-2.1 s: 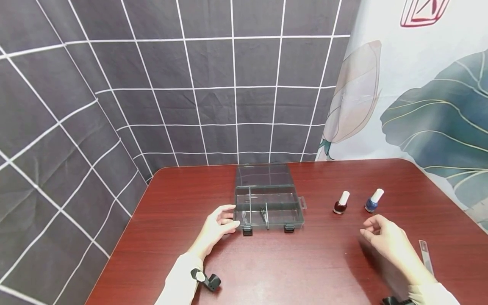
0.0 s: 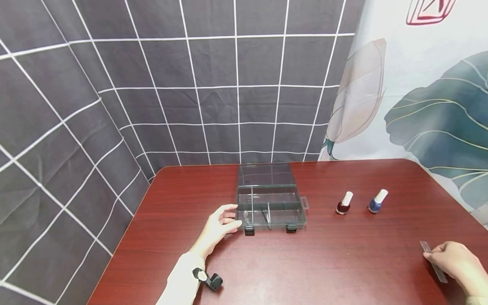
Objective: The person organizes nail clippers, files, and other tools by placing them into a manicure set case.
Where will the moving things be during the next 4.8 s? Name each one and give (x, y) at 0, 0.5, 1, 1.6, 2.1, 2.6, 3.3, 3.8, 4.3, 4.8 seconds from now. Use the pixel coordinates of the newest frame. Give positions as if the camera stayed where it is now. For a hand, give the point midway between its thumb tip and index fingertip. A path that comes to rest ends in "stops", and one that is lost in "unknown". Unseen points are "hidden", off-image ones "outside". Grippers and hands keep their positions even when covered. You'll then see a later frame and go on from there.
flat metal nail file: hidden hidden (426, 257) (408, 243) (390, 236) (368, 226) (342, 215) (326, 213) (315, 210) (299, 210)

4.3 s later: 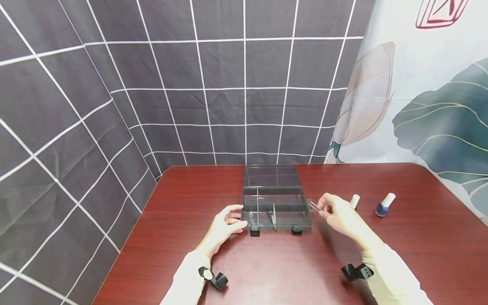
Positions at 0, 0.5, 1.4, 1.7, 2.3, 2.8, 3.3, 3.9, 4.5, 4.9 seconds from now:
flat metal nail file: (321, 212) (305, 211) (288, 216) (288, 220) stops
right hand: (324, 210) (309, 210) (292, 214) (293, 215) (303, 213) (316, 216) (335, 222) (360, 223) (358, 212) (354, 212)

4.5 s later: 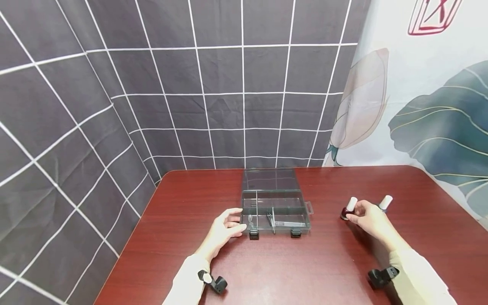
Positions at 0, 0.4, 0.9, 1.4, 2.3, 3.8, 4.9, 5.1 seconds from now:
dark red nail polish bottle: (349, 208) (348, 207) (346, 203) (331, 195) (286, 192) (272, 208) stops
right hand: (356, 214) (352, 214) (346, 208) (333, 202) (295, 197) (289, 198) (326, 201) (335, 204)

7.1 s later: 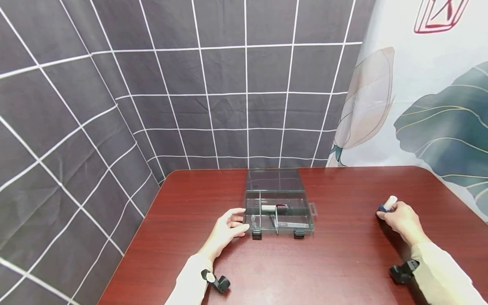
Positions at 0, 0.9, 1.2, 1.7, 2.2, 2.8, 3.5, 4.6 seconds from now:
blue nail polish bottle: (387, 207) (361, 200) (348, 194) (327, 187) (303, 188) (289, 202) stops
left hand: (249, 219) (249, 220) (249, 220) (249, 220) (249, 220) (249, 219) (244, 213) (248, 187)
right hand: (391, 214) (363, 207) (350, 202) (331, 195) (311, 195) (302, 200) (314, 194) (307, 184)

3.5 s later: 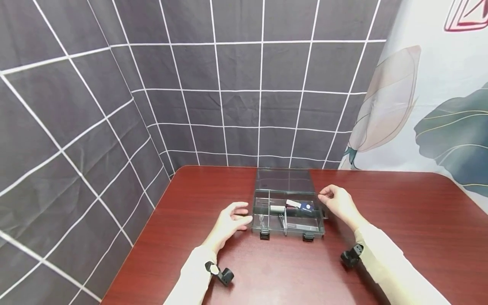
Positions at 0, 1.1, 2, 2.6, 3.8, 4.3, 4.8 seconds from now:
left hand: (253, 212) (257, 186) (259, 169) (264, 168) (267, 226) stops
right hand: (325, 197) (319, 186) (321, 169) (320, 172) (320, 227) stops

